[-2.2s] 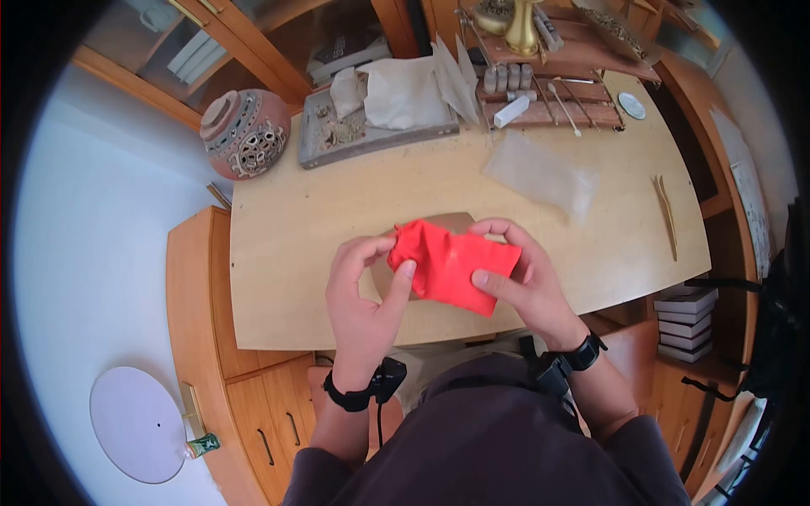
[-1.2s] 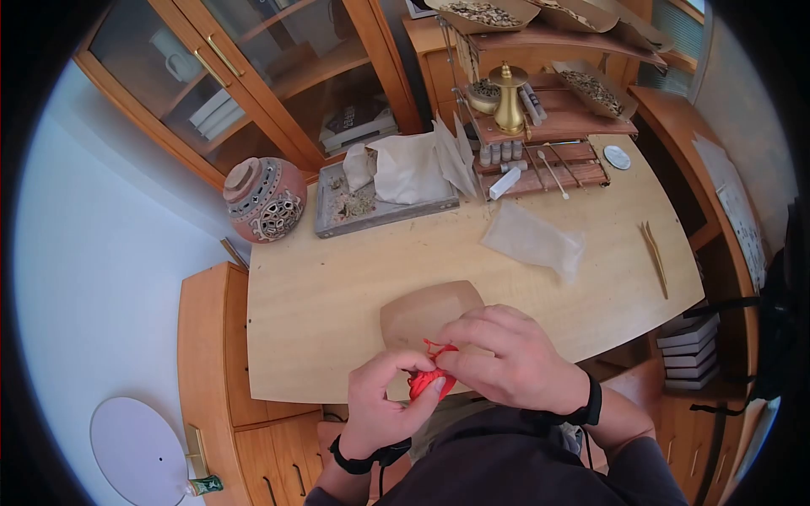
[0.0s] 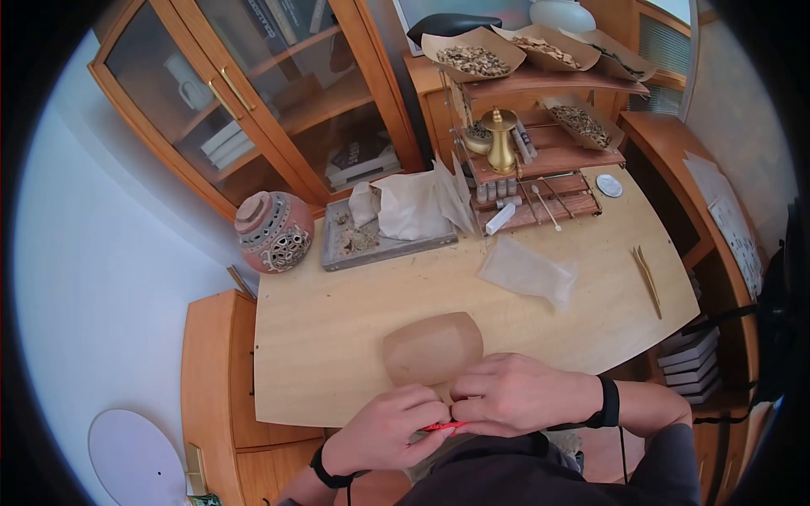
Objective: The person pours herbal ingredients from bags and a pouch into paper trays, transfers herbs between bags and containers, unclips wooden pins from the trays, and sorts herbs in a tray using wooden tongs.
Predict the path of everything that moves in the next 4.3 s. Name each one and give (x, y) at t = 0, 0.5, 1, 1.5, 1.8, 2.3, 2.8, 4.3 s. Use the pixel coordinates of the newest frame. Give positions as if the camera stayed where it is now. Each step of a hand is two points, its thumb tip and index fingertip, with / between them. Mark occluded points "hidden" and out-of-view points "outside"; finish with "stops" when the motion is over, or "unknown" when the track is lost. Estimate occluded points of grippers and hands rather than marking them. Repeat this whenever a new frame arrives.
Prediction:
red drawstring pouch: (445, 425) (460, 419) (449, 414) (462, 399) (474, 379) (483, 363) (477, 367) (418, 348)
left hand: (448, 427)/(444, 423) (450, 434)/(433, 427) (448, 429)/(429, 423) (460, 415)/(453, 406) (464, 410)/(457, 402) (468, 397)/(460, 387) (442, 397)/(438, 387) (413, 382)/(378, 350)
right hand: (466, 431)/(467, 415) (479, 426)/(495, 407) (471, 419)/(481, 402) (476, 409)/(479, 395) (492, 387)/(486, 343) (519, 370)/(496, 337) (520, 354)/(494, 344) (429, 340)/(426, 317)

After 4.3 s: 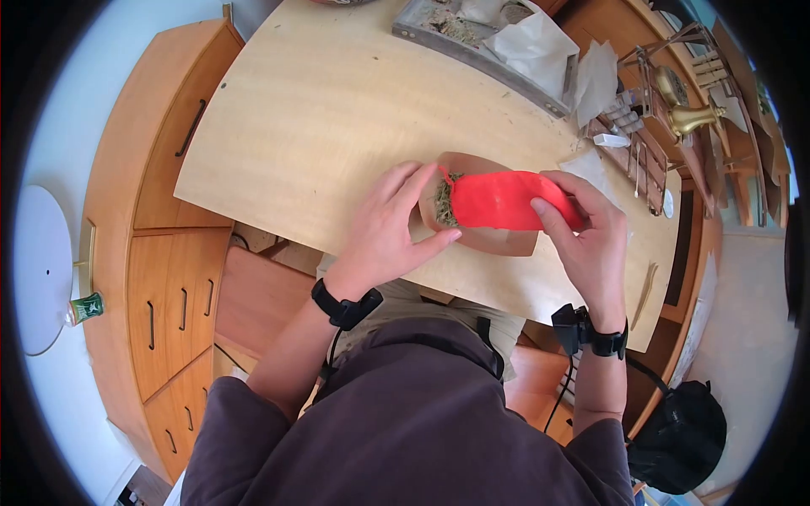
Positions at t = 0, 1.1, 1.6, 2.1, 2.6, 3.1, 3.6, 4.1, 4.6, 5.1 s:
red drawstring pouch: (509, 201) (540, 198) (548, 200) (554, 209) (542, 194) (543, 201) stops
left hand: (449, 231)/(432, 164) (449, 229)/(435, 163) (453, 230)/(435, 164) (516, 195)/(519, 181) (503, 189)/(506, 183) (508, 196)/(514, 182) (497, 193)/(500, 182) (491, 193)/(497, 178) (491, 192)/(495, 178) (484, 185)/(484, 175)
right hand: (537, 204)/(546, 175) (585, 204)/(587, 190) (594, 202)/(597, 190) (591, 205)/(598, 181) (575, 219)/(575, 206) (581, 226)/(580, 217) (579, 229)/(579, 224) (577, 231)/(578, 228) (584, 233)/(583, 231) (585, 226)/(584, 223)

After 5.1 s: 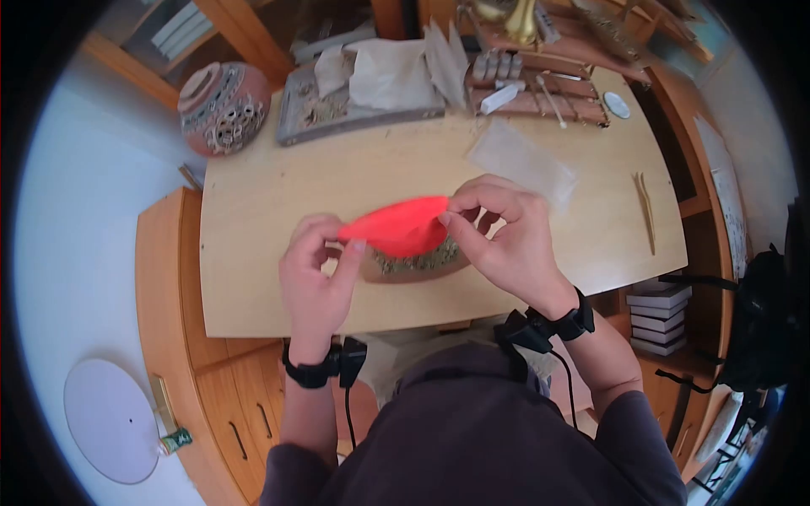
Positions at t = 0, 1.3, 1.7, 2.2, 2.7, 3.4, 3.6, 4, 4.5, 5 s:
red drawstring pouch: (401, 226) (395, 229) (397, 231) (392, 239) (398, 232) (392, 236) (396, 233) (390, 234) (387, 243) (406, 230)
left hand: (357, 240)/(352, 233) (340, 243)/(340, 224) (356, 247)/(353, 228) (367, 244)/(361, 222) (348, 239)/(332, 204) (342, 227)/(338, 218) (344, 230)/(339, 221) stops
right hand: (452, 215)/(451, 213) (440, 222)/(438, 221) (436, 228)/(432, 211) (426, 238)/(417, 215) (444, 213)/(426, 193) (440, 208)/(429, 194) (446, 206)/(435, 195) (457, 196)/(446, 186) (445, 216)/(441, 211) (454, 206)/(457, 203)

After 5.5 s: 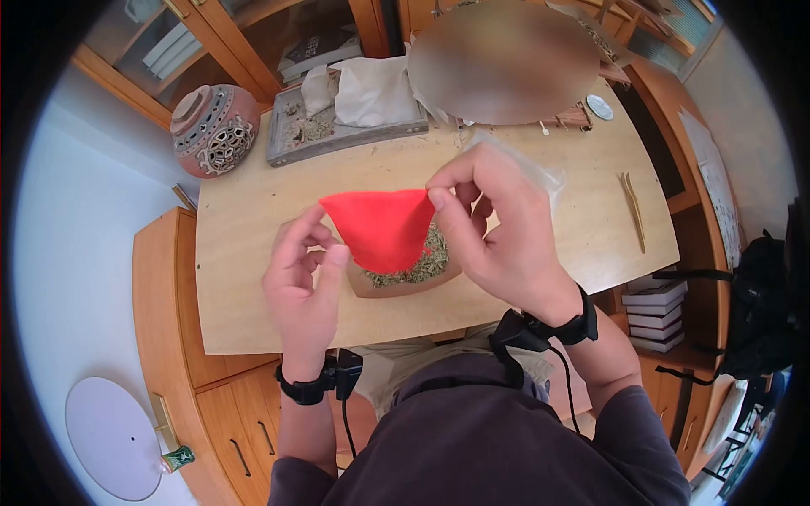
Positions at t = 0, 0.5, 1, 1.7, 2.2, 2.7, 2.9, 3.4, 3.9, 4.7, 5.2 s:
red drawstring pouch: (383, 228) (361, 196) (371, 213) (380, 224) (380, 212) (326, 157) (343, 127) (421, 132) (417, 121) (401, 37) (399, 62)
left hand: (335, 242)/(329, 222) (345, 218)/(354, 218) (327, 209)/(348, 204) (353, 229)/(357, 215) (350, 227)/(350, 213) (312, 176)/(298, 153) (334, 145)/(312, 114) (392, 112)/(379, 101) (381, 75)/(378, 78) outside/(395, 5) (396, 23)/(379, 18)
right hand: (437, 197)/(443, 195) (422, 222)/(420, 178) (412, 214)/(413, 213) (410, 220)/(410, 217) (419, 214)/(414, 201) (521, 242)/(519, 233) (531, 260)/(528, 256) stops

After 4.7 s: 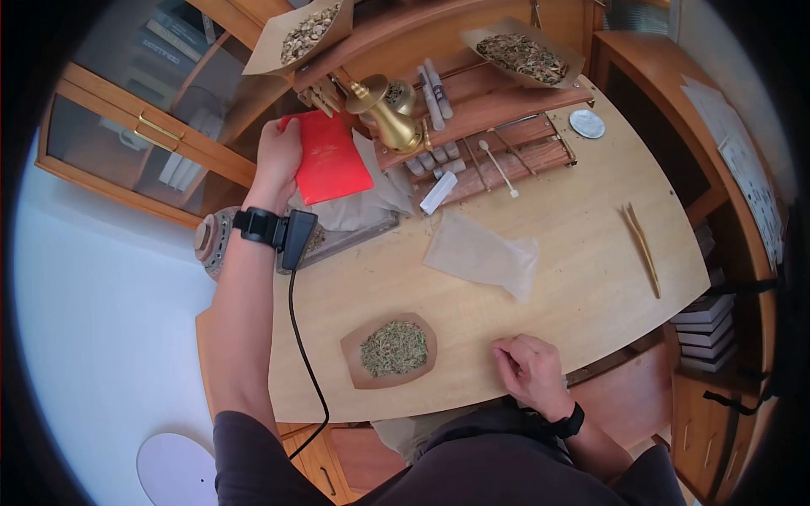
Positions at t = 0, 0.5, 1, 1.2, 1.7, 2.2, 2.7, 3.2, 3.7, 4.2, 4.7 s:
red drawstring pouch: (328, 157) (352, 164) (375, 177) stops
translucent plastic bag: (482, 254) (482, 254) (482, 254) (482, 254) (482, 254) (471, 244) (380, 218) (362, 168) (370, 160) (380, 171) (380, 171)
brown paper tray: (390, 350) (390, 350) (390, 350) (390, 350) (390, 350) (390, 350) (390, 350) (390, 350) (390, 350) (390, 350) (410, 346)
left hand: (297, 118)/(314, 121) (335, 126)/(321, 123) (375, 159)/(354, 135) (381, 172)/(364, 144) (314, 273)/(311, 261) (335, 365)/(337, 362) (336, 368)/(340, 368) (336, 370)/(338, 372) (336, 370)/(337, 371) (341, 363)/(338, 353) (368, 360)/(361, 339)
right hand: (500, 352)/(499, 349) (500, 351)/(499, 347) (502, 348)/(499, 346) (500, 351)/(499, 348) (503, 351)/(501, 346) (511, 284)/(505, 263) (417, 269)/(413, 252) (381, 198)/(390, 199) (380, 187)/(398, 186) (437, 327)/(445, 314) (461, 337)/(461, 321)

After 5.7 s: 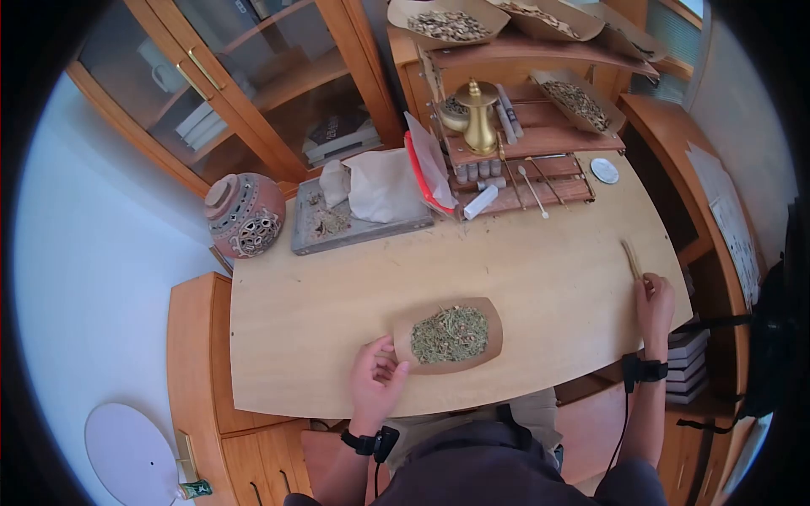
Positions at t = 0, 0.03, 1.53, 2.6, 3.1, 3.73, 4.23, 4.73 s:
wooden tongs: (635, 272) (634, 271) (482, 336) (506, 351) (465, 370) (505, 353) (462, 345) (465, 336)
right hand: (642, 282)/(647, 276) (640, 282)/(644, 278) (481, 339)/(477, 324) (506, 354)/(504, 338) (463, 375)/(459, 355) (505, 358)/(502, 340) (457, 348)/(454, 329) (457, 336)/(459, 321)

